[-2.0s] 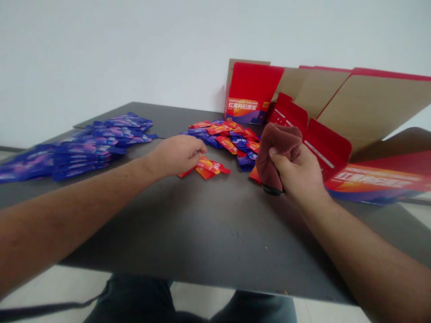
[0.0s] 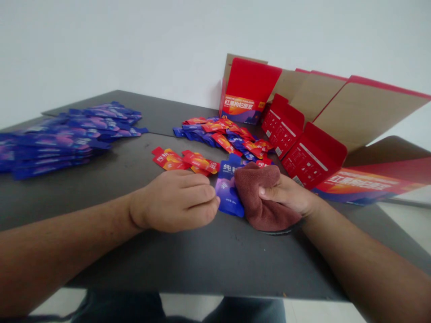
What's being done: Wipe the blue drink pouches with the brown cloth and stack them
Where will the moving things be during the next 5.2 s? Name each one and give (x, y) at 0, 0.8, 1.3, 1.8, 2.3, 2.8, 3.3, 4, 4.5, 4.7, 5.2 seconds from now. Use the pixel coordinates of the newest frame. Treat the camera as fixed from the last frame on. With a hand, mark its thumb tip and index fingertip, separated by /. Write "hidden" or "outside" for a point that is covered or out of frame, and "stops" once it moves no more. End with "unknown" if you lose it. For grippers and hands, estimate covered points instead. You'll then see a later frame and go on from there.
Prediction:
brown cloth: (259, 197) (263, 206) (253, 203) (246, 178) (237, 187) (230, 202) (225, 215) (228, 206) (227, 209) (234, 192) (233, 192)
blue drink pouch: (229, 187) (229, 192) (225, 191) (224, 197) (222, 202) (220, 202) (223, 188) (223, 185) (224, 185) (220, 204) (219, 205)
left hand: (208, 203)/(210, 212) (227, 178)/(220, 185) (221, 181)/(213, 191) (222, 188)/(215, 194) (223, 190)/(218, 197) (222, 190)/(218, 196) (220, 189)/(213, 195) (222, 189)/(215, 195) (221, 187)/(212, 194) (224, 189)/(218, 194) (224, 188)/(216, 193)
right hand: (258, 191)/(245, 186) (261, 208)/(240, 190) (249, 207)/(231, 190) (248, 185)/(247, 179) (246, 194)/(246, 191) (241, 204)/(239, 200) (238, 210)/(232, 205) (241, 206)/(237, 200) (241, 207)/(236, 203) (245, 198)/(244, 194) (245, 199)/(243, 194)

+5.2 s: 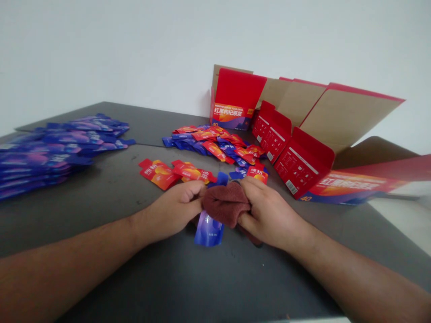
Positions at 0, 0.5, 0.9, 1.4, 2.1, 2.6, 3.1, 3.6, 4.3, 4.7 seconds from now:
brown cloth: (226, 205) (226, 203) (219, 225) (217, 236) (224, 208) (219, 217) (218, 221) (218, 222) (222, 215) (223, 213)
blue drink pouch: (211, 220) (211, 219) (215, 198) (214, 203) (209, 223) (214, 194) (214, 195) (214, 196) (214, 193) (215, 192)
right hand: (238, 210)/(235, 206) (239, 211)/(236, 206) (235, 222)/(229, 217) (232, 228)/(226, 222) (237, 213)/(234, 208) (233, 219)/(228, 213) (231, 222)/(226, 214) (232, 222)/(227, 215) (235, 218)/(232, 213) (236, 216)/(231, 210)

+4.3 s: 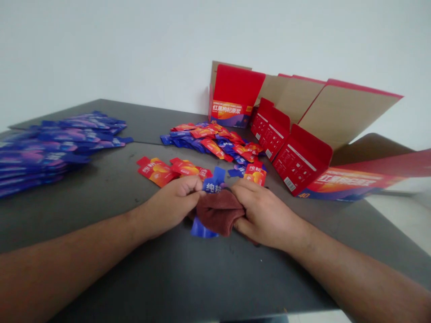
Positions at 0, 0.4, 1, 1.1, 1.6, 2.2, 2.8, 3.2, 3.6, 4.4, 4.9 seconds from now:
brown cloth: (220, 212) (221, 209) (220, 211) (217, 221) (218, 219) (217, 233) (216, 235) (219, 215) (222, 207) (215, 238) (216, 235)
blue drink pouch: (212, 190) (213, 189) (212, 189) (212, 194) (212, 193) (210, 201) (210, 200) (213, 191) (206, 221) (210, 202) (210, 202)
right hand: (233, 214)/(229, 209) (234, 213)/(229, 207) (234, 214)/(230, 208) (231, 219)/(227, 214) (232, 219)/(228, 214) (230, 226)/(225, 222) (230, 228)/(223, 223) (233, 215)/(230, 210) (235, 212)/(231, 206) (229, 227)/(223, 224) (230, 226)/(223, 222)

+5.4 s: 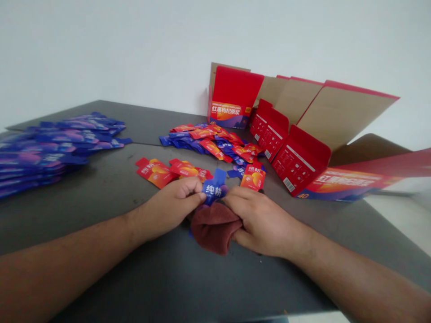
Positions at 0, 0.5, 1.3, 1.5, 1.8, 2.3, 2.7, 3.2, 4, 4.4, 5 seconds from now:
brown cloth: (215, 227) (217, 223) (224, 202) (221, 208) (231, 194) (234, 189) (225, 204) (222, 211) (229, 196) (228, 197) (231, 193)
blue drink pouch: (211, 197) (212, 195) (207, 216) (204, 223) (208, 220) (208, 224) (205, 226) (204, 230) (207, 222) stops
left hand: (207, 195)/(197, 203) (207, 195)/(198, 203) (211, 195)/(201, 203) (210, 198)/(198, 206) (208, 202)/(203, 208) (208, 207)/(199, 214) (211, 206)/(208, 212) (212, 205)/(209, 211) (211, 203)/(213, 208) (210, 203)/(209, 209) (211, 202)/(207, 210)
right hand: (230, 223)/(225, 219) (231, 222)/(227, 217) (236, 208)/(233, 204) (235, 213)/(232, 209) (237, 200)/(237, 196) (238, 198)/(235, 191) (236, 209)/(234, 205) (236, 214)/(234, 211) (237, 204)/(233, 198) (237, 205)/(235, 200) (237, 202)/(232, 195)

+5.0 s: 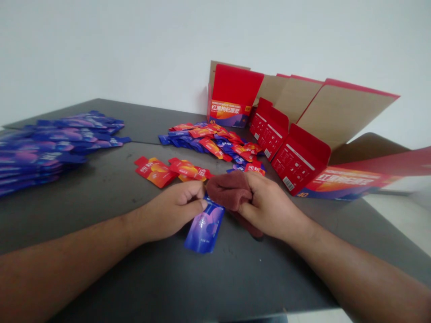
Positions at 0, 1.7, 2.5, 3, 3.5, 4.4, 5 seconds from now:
brown cloth: (230, 192) (254, 198) (245, 201) (240, 202) (241, 204) (214, 235) (214, 238)
blue drink pouch: (207, 219) (203, 207) (196, 225) (208, 212) (209, 213) (210, 202) (209, 202)
left hand: (210, 201)/(207, 209) (209, 187)/(208, 191) (214, 205)/(216, 213) (210, 193)/(212, 199) (206, 198)/(199, 204) stops
right hand: (237, 201)/(232, 194) (248, 196)/(236, 189) unknown

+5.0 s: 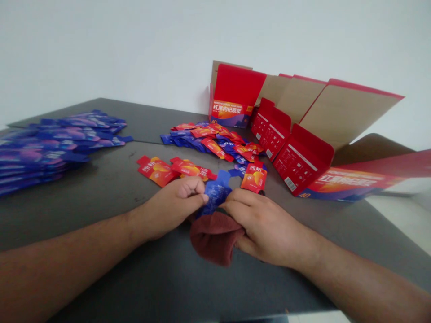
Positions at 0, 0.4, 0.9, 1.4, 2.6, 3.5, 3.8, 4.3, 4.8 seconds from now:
brown cloth: (216, 238) (216, 239) (217, 233) (219, 222) (215, 253) (222, 214) (220, 219) (218, 233) (218, 241)
right hand: (230, 228)/(221, 221) (228, 229)/(220, 224) (229, 224)/(223, 220) (232, 219)/(226, 214) (224, 240)/(216, 231) (233, 215)/(230, 210) (234, 217)/(227, 211) (231, 225)/(222, 217) (230, 232)/(219, 224)

